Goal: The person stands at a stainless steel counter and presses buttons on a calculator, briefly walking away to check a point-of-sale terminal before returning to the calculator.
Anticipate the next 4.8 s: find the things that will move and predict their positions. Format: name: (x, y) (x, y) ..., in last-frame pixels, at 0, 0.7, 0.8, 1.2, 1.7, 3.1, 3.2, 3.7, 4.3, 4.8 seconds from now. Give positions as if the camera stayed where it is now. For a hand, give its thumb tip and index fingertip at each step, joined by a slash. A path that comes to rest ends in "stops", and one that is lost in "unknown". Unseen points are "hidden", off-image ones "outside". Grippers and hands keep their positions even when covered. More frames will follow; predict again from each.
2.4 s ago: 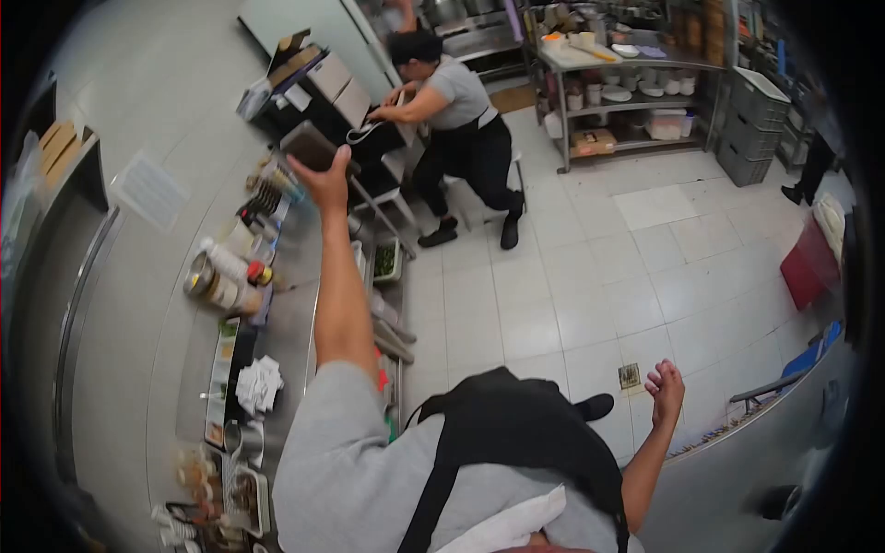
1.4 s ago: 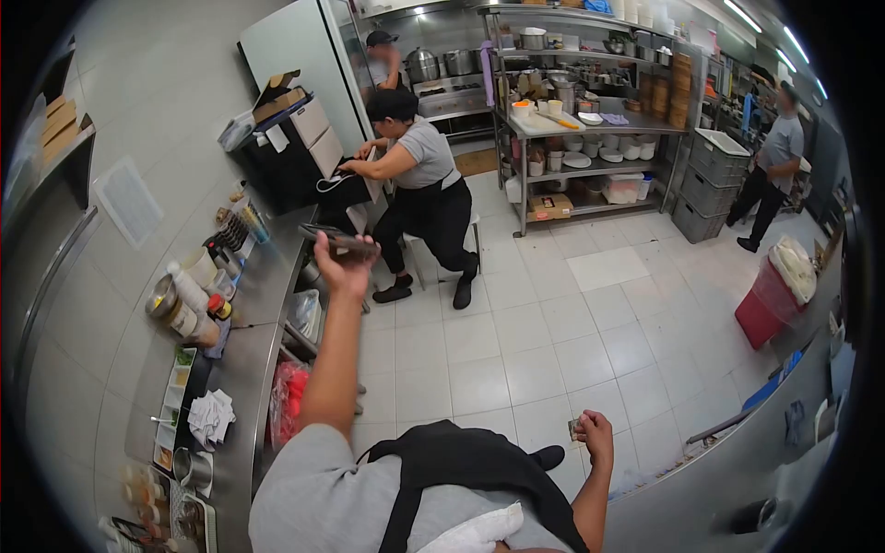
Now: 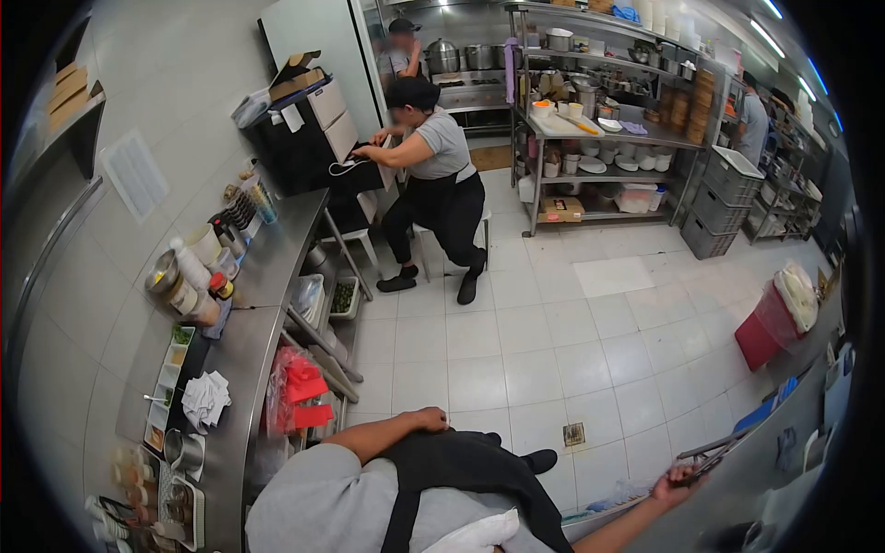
black calculator: (697, 471) (703, 507) (703, 507) (703, 507) (703, 507) (683, 537) (686, 547) (688, 549) (673, 536) (678, 536)
left hand: (448, 430)/(444, 425) (460, 366)/(458, 350) (490, 338)/(494, 306) (524, 168)/(543, 123) (468, 407)/(466, 399) (707, 512)/(693, 499) (684, 513)/(674, 504) (706, 517)/(703, 526) (690, 503)/(687, 511) (688, 504)/(687, 516)
right hand: (704, 475)/(696, 464) (693, 452)/(684, 432) (658, 430)/(648, 418) (603, 433)/(602, 434) (594, 435)/(596, 436) (648, 543)/(644, 543) outside outside outside outside

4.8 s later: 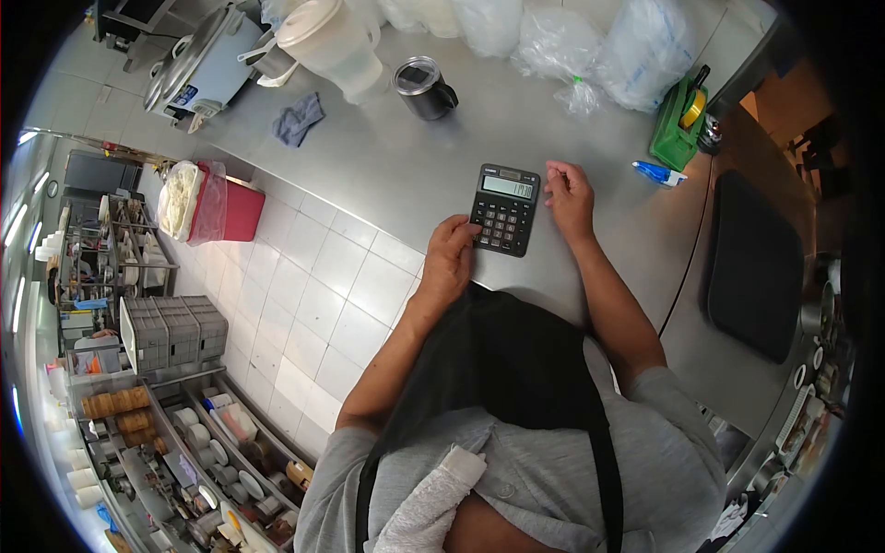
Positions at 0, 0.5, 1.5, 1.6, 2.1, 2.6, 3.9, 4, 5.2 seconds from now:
left hand: (467, 240)/(480, 229) (497, 241)/(515, 228) (468, 230)/(483, 215) (473, 228)/(487, 214) (459, 244)/(478, 230) (452, 253)/(468, 248) (482, 272)/(485, 255) (499, 274)/(499, 253) (432, 198)/(430, 198)

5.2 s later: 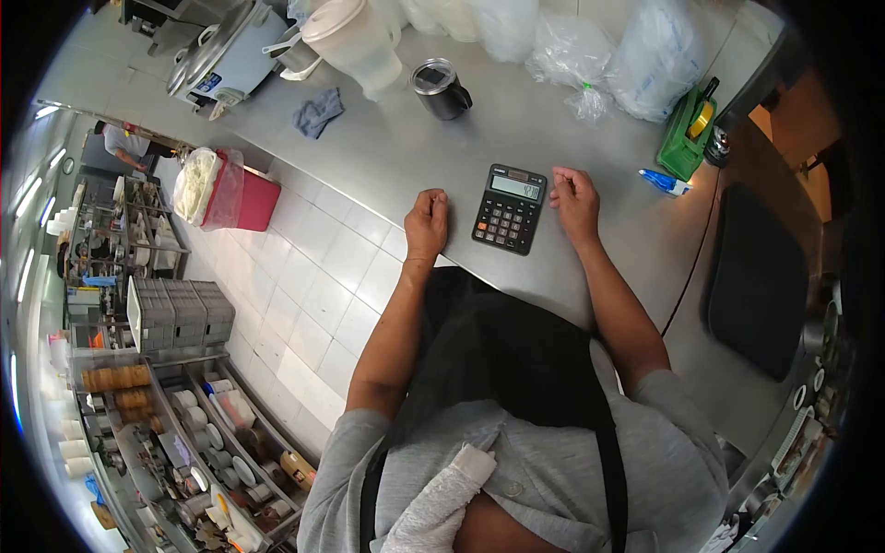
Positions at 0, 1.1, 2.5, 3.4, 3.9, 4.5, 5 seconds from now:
left hand: (442, 194)/(440, 194) (460, 234)/(478, 221) (460, 244)/(476, 232) (481, 256)/(498, 242) (489, 248)/(509, 237) (441, 215)/(447, 200) (502, 233)/(521, 222)

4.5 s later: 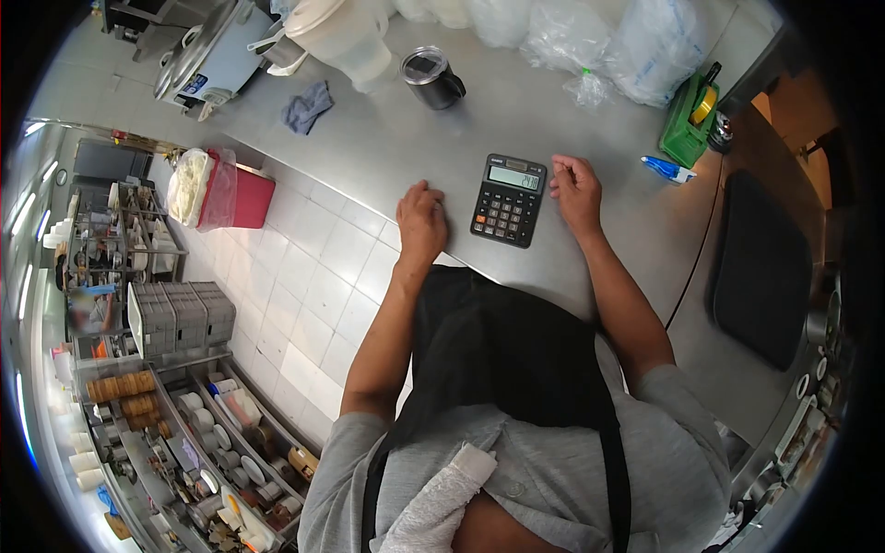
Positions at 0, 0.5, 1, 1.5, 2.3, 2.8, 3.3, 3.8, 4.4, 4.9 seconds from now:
left hand: (438, 209)/(443, 193) (501, 227)/(521, 214) (430, 197)/(435, 185) stops

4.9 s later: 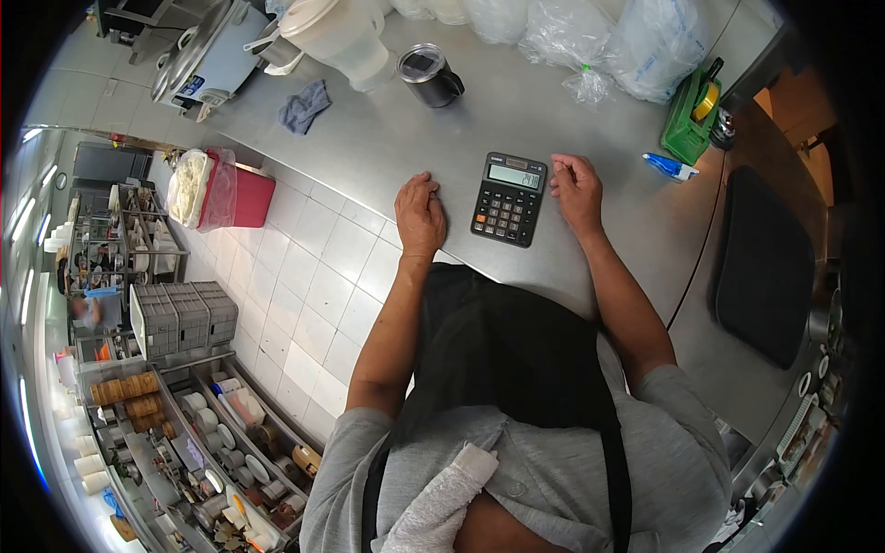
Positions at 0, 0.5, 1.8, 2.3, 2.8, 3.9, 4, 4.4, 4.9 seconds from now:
left hand: (430, 197)/(434, 186) (432, 195)/(436, 185) (485, 224)/(502, 208) (465, 244)/(481, 226) (489, 250)/(505, 239) (499, 224)/(518, 212) (505, 223)/(524, 209) (509, 223)/(526, 210) (495, 221)/(512, 208)

